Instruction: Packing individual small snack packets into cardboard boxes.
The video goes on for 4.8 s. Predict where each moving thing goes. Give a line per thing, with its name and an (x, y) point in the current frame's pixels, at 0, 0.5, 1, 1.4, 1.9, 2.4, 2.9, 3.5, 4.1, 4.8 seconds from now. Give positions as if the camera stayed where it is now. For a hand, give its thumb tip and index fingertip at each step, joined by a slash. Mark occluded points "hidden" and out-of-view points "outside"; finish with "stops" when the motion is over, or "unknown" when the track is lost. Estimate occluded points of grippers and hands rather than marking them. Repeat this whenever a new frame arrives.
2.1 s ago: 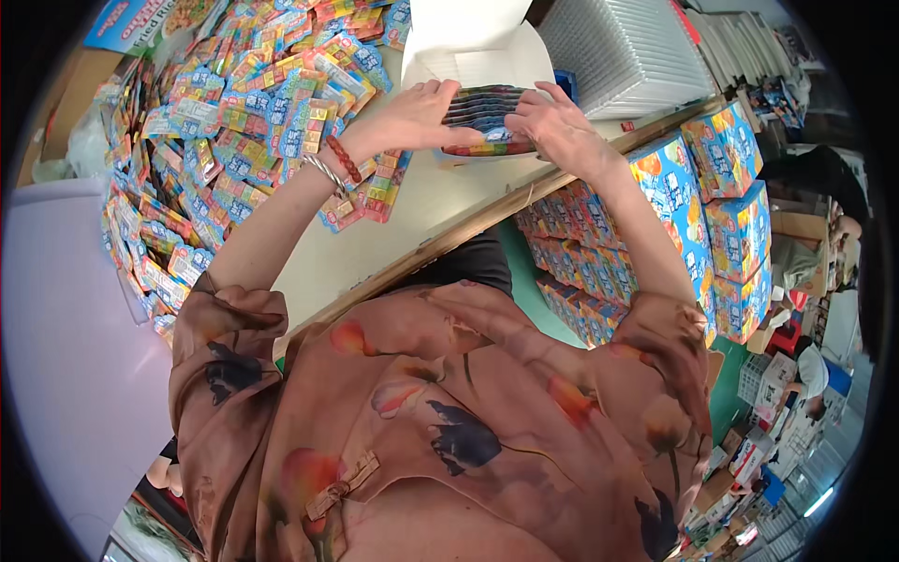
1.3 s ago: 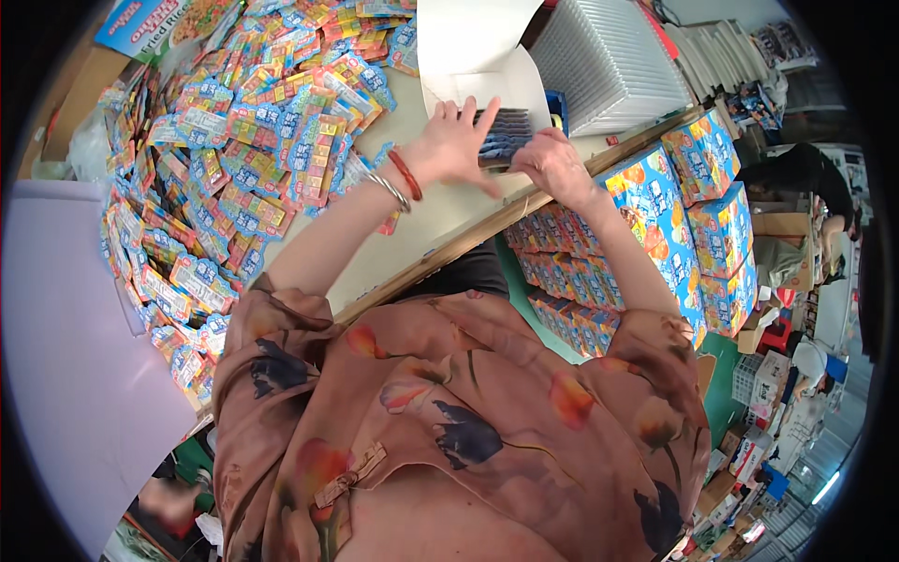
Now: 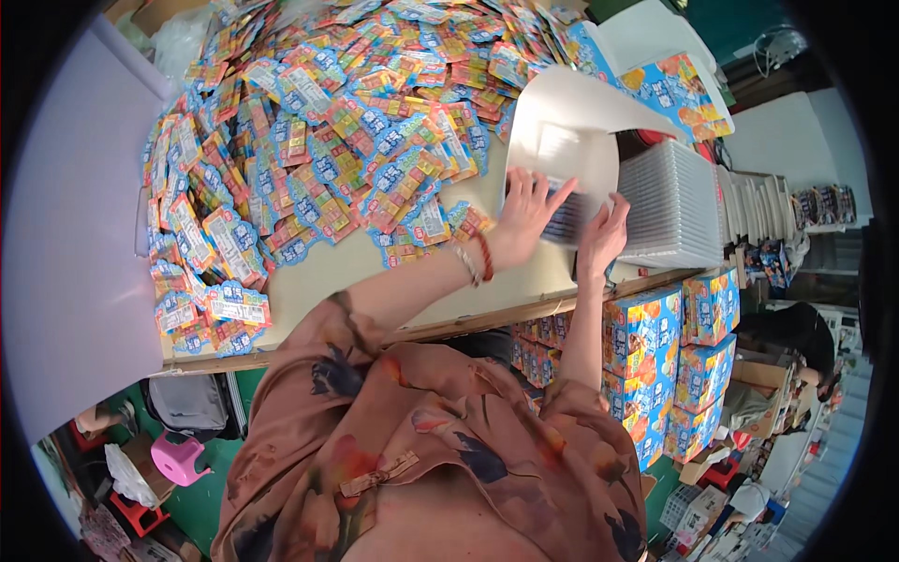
blue printed cardboard snack box: (562, 176) (557, 133) (549, 134) stops
stack of colorful snack packets: (565, 215) (563, 166) (545, 159) stops
stack of colorful snack packets: hidden hidden (404, 181) (413, 168) (404, 166) (417, 151) (413, 159) (411, 158) (381, 244) (369, 256)
left hand: (527, 215)/(573, 178) (532, 173)/(569, 136) (361, 226)/(354, 213) (406, 217)/(375, 176) (394, 204)/(370, 173) (408, 182)/(376, 155) (399, 169)/(384, 162) (396, 195)/(388, 160) (365, 265)/(355, 235) (357, 288)/(342, 255)
right hand: (606, 206)/(612, 196) (582, 146)/(596, 132) (456, 212)/(453, 201) (429, 189)/(454, 148) (433, 154)/(440, 144) (428, 192)/(435, 196) (439, 168)/(443, 179) (440, 131)/(440, 145) (403, 137)/(399, 130) (361, 145)/(311, 152)

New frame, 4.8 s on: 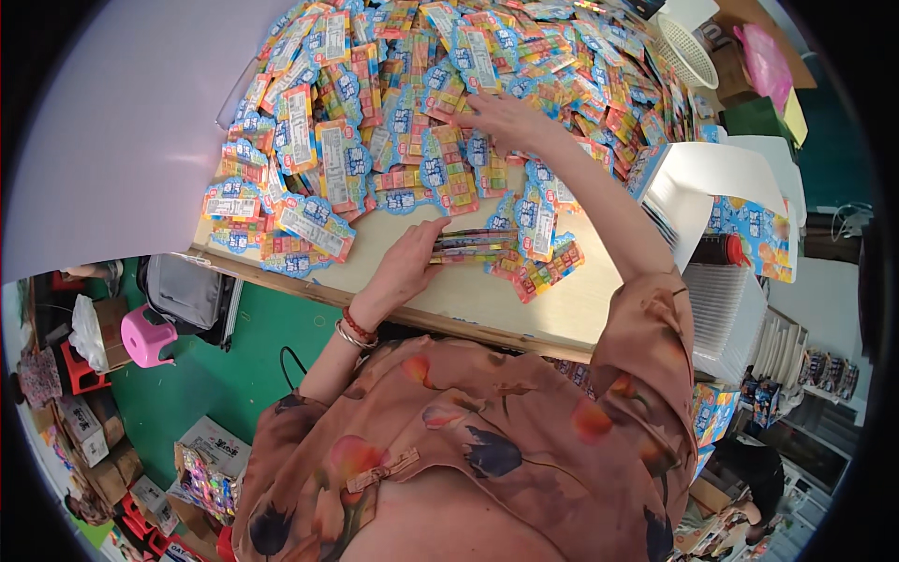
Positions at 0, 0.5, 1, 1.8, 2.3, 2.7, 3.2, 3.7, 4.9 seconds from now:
stack of colorful snack packets: (471, 243) (460, 256) (456, 255) (457, 258) (455, 257) (436, 233) (470, 268) (471, 279) (466, 276)
colorful snack packet: (487, 166) (470, 221) hidden hidden hidden hidden hidden hidden hidden
colorful snack packet: (447, 171) (447, 171) (447, 171) (461, 196) hidden hidden hidden hidden hidden
colorful snack packet: hidden hidden hidden hidden (520, 122) (520, 122) (513, 132) (484, 181) hidden
left hand: (441, 266)/(445, 229) (441, 272)/(423, 222) (439, 273)/(429, 237) (441, 277)/(431, 238) (439, 282)/(433, 240) (418, 277)/(410, 237) (448, 297)/(453, 247) (449, 312)/(446, 267) (441, 303)/(446, 244)
right hand: (500, 136)/(452, 116) (502, 199)/(493, 195) (495, 193)/(488, 175) (492, 187)/(491, 179) (523, 201)/(502, 165) (479, 209)/(476, 192) (527, 130)/(501, 119) (506, 178)/(503, 168) (518, 236)/(553, 189)

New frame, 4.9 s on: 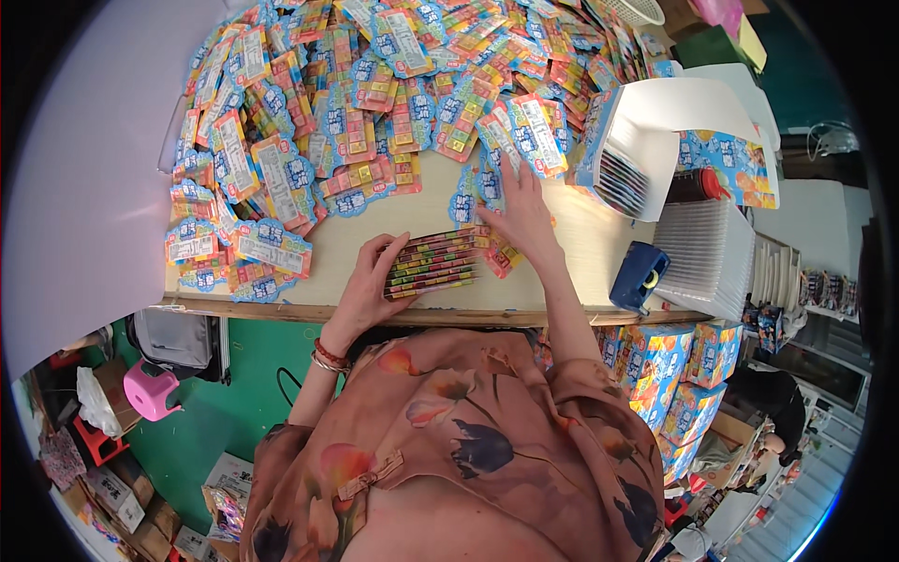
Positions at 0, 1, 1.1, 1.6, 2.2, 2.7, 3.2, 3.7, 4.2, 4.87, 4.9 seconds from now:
stack of colorful snack packets: (434, 263) (420, 256) (424, 254) (406, 260) (406, 259) (407, 261) (409, 259) stops
colorful snack packet: (497, 187) (417, 222) hidden hidden hidden hidden hidden hidden hidden hidden hidden
colorful snack packet: (535, 135) (535, 135) (535, 135) (535, 135) (511, 148) (450, 183) (408, 225) (402, 215) stops
left hand: (415, 295)/(407, 235) (415, 294)/(356, 218) (416, 295)/(358, 218) (396, 298)/(363, 227) (397, 295)/(369, 231) (399, 295)/(369, 226) (403, 297)/(349, 213) (395, 298)/(352, 215) (397, 297)/(349, 211) (397, 297)/(339, 212) (397, 297)/(340, 212)
right hand: (482, 210)/(509, 155) (442, 218)/(433, 212) (464, 212)/(439, 201) (470, 237)/(444, 204) (508, 185)/(532, 158) (507, 201)/(493, 188) (473, 254)/(459, 207) (481, 228)/(455, 193) (455, 240)/(445, 201) (450, 231)/(451, 203) (451, 231)/(451, 203)

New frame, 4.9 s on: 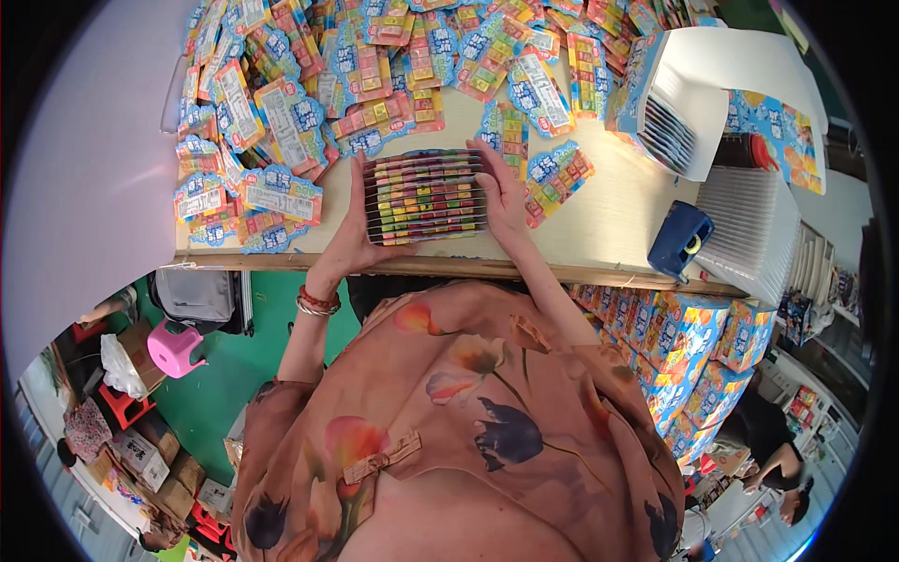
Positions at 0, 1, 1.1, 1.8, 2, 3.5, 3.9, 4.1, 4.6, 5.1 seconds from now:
stack of colorful snack packets: (426, 197) (424, 200) (424, 200) (427, 199) (425, 199) (421, 209) (662, 112) (705, 86) (676, 80) (676, 81)
left hand: (416, 244)/(352, 153) (420, 244)/(372, 158) (420, 241)/(369, 156) (421, 245)/(358, 154) (418, 243)/(356, 158) (403, 247)/(379, 176) (619, 119)/(669, 62) (673, 87)/(718, 54) (645, 91)/(688, 53) (639, 75)/(671, 47)
right hand: (477, 173)/(477, 142) (491, 174)/(486, 153) (493, 177)/(486, 154) (474, 180)/(481, 155) (478, 177)/(480, 153) (461, 243)/(453, 173) (653, 156)/(708, 109) (685, 120)/(742, 88) (659, 97)/(700, 67) (672, 95)/(706, 76)

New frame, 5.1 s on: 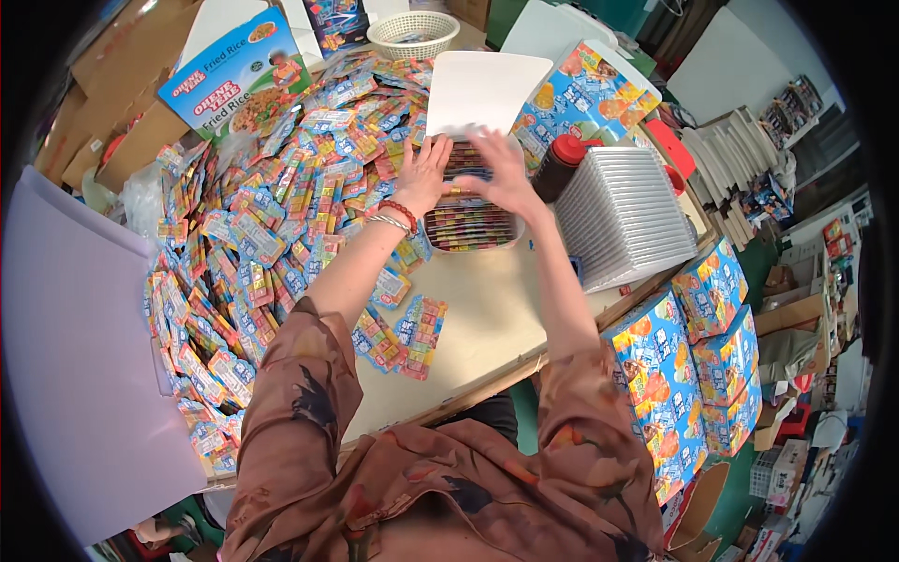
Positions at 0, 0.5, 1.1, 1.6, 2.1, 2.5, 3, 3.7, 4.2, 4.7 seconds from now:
blue printed cardboard snack box: (472, 197) (471, 241) (472, 296) (472, 296) (472, 296) (472, 296) (472, 296) (469, 293) (461, 285) (471, 282)
stack of colorful snack packets: (469, 225) (466, 275) (465, 333) (465, 333) (465, 333) (465, 333) (465, 333) (459, 331) (443, 321) (454, 316)
stack of colorful snack packets: (468, 164) (471, 208) (474, 258) (473, 258) (473, 257) (473, 254) (477, 258) (460, 256) (459, 248) (480, 253)
left hand: (445, 185)/(447, 139) (418, 241)/(421, 182) (447, 302)/(450, 301) (439, 294)/(441, 296) (440, 294)/(437, 297) (439, 291)/(439, 293) (473, 294)/(469, 256) (442, 297)/(412, 256) (414, 279)/(418, 245) (417, 300)/(418, 262)
right hand: (468, 183)/(480, 137) (525, 258)/(533, 230) (502, 289)/(495, 282) (496, 290)/(495, 287) (499, 294)/(494, 289) (500, 290)/(496, 289) (484, 277)/(493, 266) (479, 264)/(486, 236) (470, 229)/(456, 213) (459, 227)/(454, 225)

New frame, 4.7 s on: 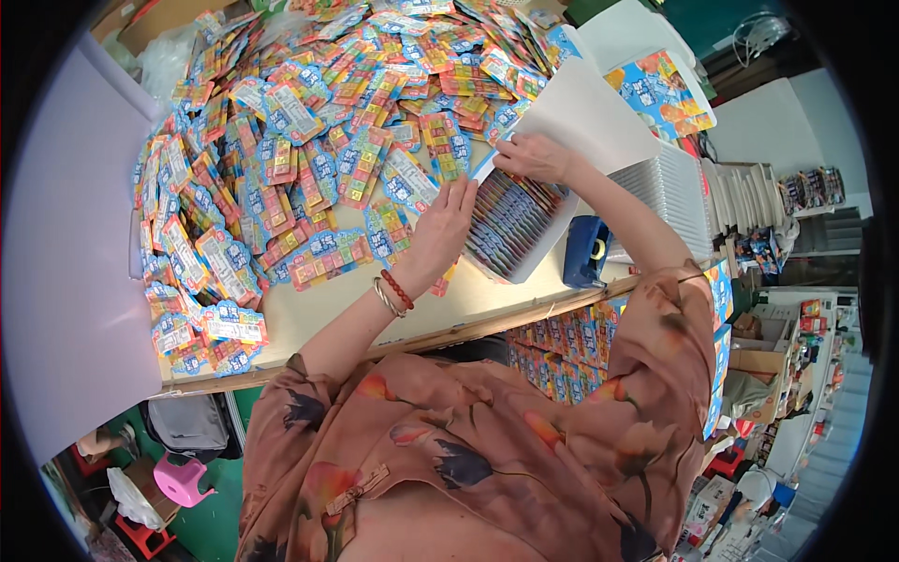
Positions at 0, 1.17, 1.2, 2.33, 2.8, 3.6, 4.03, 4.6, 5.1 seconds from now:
blue printed cardboard snack box: (517, 215) (507, 206) (507, 205) (506, 205) (502, 194) (507, 198) (513, 200) (519, 205) (523, 204)
stack of colorful snack packets: (503, 239) (502, 235) (501, 234) (494, 227) (495, 222) hidden hidden hidden hidden
stack of colorful snack packets: (528, 192) (519, 177) (520, 177) (521, 179) (510, 164) hidden hidden hidden hidden
left hand: (455, 217)/(470, 179) (487, 265)/(489, 227) (496, 274)/(499, 235) (508, 287)/(518, 259) (469, 160)/(463, 127) (464, 156)/(494, 145) (457, 200)/(474, 170) (459, 247)/(481, 189) (464, 253)/(477, 201)
right hand: (511, 163)/(507, 159) (546, 239)/(540, 227) (549, 243)/(544, 232) (557, 193)/(562, 193) (545, 160)/(549, 152) (574, 193)/(563, 175) (531, 253)/(552, 203) (532, 263)/(558, 213) (504, 145)/(504, 112)

